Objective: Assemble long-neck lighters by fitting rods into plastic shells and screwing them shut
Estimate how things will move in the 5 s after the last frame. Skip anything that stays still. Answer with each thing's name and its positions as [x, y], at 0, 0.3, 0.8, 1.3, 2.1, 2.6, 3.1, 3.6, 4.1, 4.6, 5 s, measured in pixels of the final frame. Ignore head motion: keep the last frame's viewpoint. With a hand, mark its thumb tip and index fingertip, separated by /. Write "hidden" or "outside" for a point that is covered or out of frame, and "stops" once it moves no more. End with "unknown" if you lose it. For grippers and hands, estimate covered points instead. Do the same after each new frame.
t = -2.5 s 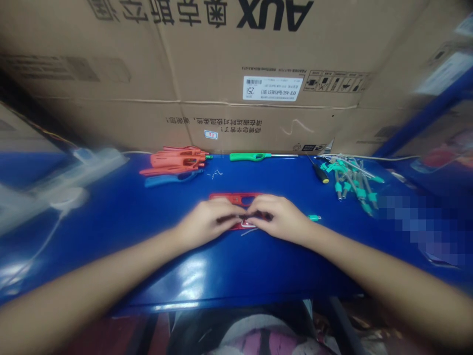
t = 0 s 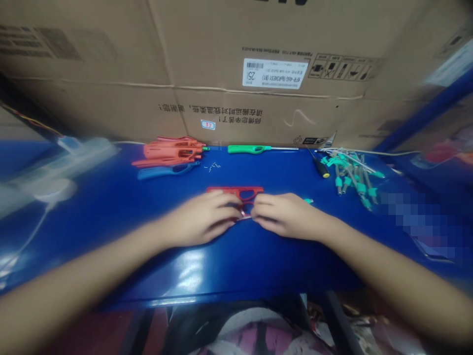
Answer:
right hand: [259, 220]/[254, 220] [258, 217]/[255, 217] [265, 219]/[265, 221] [257, 215]/[257, 216] [259, 210]/[258, 214] [261, 214]/[256, 217] [262, 214]/[259, 218] [258, 215]/[253, 219] stops

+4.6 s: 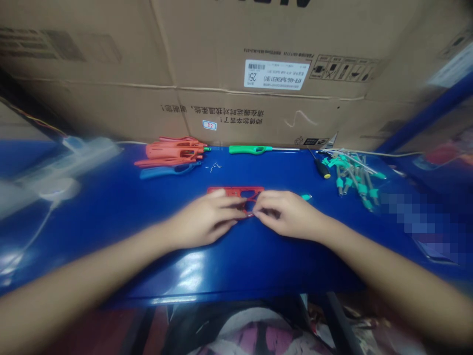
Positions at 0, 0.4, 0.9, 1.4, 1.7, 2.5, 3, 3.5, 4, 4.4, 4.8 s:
metal lighter rod with green tip: [283, 204] [284, 204] [287, 205] [289, 202] [294, 209] stops
small green plastic trigger: hidden hidden hidden hidden hidden hidden hidden [290, 177] [281, 177] [256, 203] [249, 210]
left hand: [234, 221]/[251, 217] [236, 221]/[250, 216] [235, 222]/[244, 215] [235, 219]/[244, 212] [232, 216]/[242, 212] [231, 218]/[244, 216] [233, 224]/[247, 223] [232, 224]/[247, 223] [231, 220]/[245, 219] [232, 214]/[243, 208] [234, 218]/[244, 213]
right hand: [258, 214]/[254, 218] [258, 215]/[256, 216] [258, 207]/[254, 211] [257, 208]/[253, 212] [289, 173]/[281, 170] [339, 168]/[329, 166] [335, 162]/[333, 153] [293, 180]/[286, 174] [287, 181]/[289, 182] [265, 207]/[267, 209] [260, 213]/[261, 215]

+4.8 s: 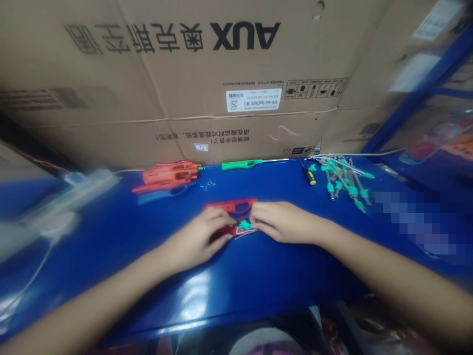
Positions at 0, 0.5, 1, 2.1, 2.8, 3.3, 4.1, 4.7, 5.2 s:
red lighter shell half with wiring: [231, 231] [227, 235] [226, 236] [227, 238] [227, 234] [225, 235] [226, 235] [228, 240] [228, 240]
small green plastic trigger: [245, 225] [241, 229] [240, 230] [239, 236] [237, 229] stops
right hand: [255, 226]/[257, 228] [252, 233]/[255, 235] [253, 232]/[258, 237] [249, 242]/[250, 240] [250, 242]/[243, 238] [251, 234]/[251, 235] [252, 234]/[250, 234] [251, 233]/[244, 231] [251, 233]/[250, 236]

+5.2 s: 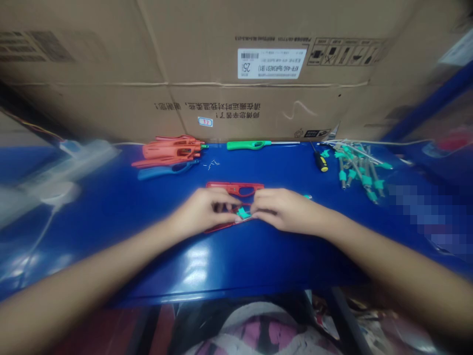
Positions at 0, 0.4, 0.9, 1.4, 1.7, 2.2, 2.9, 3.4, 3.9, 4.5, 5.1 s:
red lighter shell half with wiring: [231, 221] [231, 221] [229, 224] [227, 221] [231, 219] [238, 215] [239, 215] [237, 216] [239, 217] [241, 216] [239, 223]
left hand: [240, 220]/[244, 205] [239, 219]/[244, 206] [239, 223]/[245, 208] [234, 226]/[247, 212] [230, 225]/[249, 216] [230, 221]/[249, 211] [230, 220]/[248, 211] [230, 221]/[248, 211] [232, 224]/[250, 214] [232, 222]/[249, 214] [235, 228]/[254, 217]
right hand: [254, 215]/[253, 218] [254, 216]/[254, 219] [254, 219]/[256, 221] [254, 218]/[253, 221] [253, 216]/[253, 219] [287, 169]/[284, 173] [336, 159]/[331, 149] [339, 155]/[338, 147] [338, 160]/[344, 152] [342, 165]/[340, 161] [286, 158]/[286, 156]

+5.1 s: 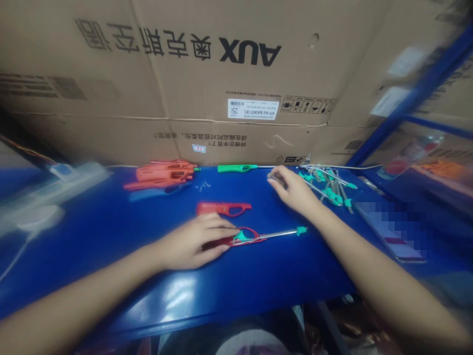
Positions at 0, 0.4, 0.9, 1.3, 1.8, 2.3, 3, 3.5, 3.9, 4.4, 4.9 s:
small silver gas canister: [274, 177] [243, 218] [234, 220] [233, 230] [230, 231] [222, 232] [219, 225] stops
left hand: [225, 247]/[242, 236] [228, 228]/[232, 210] [227, 226]/[231, 221] [231, 232]/[236, 239] [229, 235]/[232, 233] [225, 238]/[222, 236] [225, 230]/[224, 226] [226, 229]/[231, 223] stops
right hand: [270, 182]/[269, 179] [242, 225]/[233, 218] [243, 216]/[242, 219] [242, 224]/[238, 228] [245, 223]/[241, 224] [242, 244]/[240, 245] [236, 232]/[241, 231] [236, 224]/[241, 226] stops

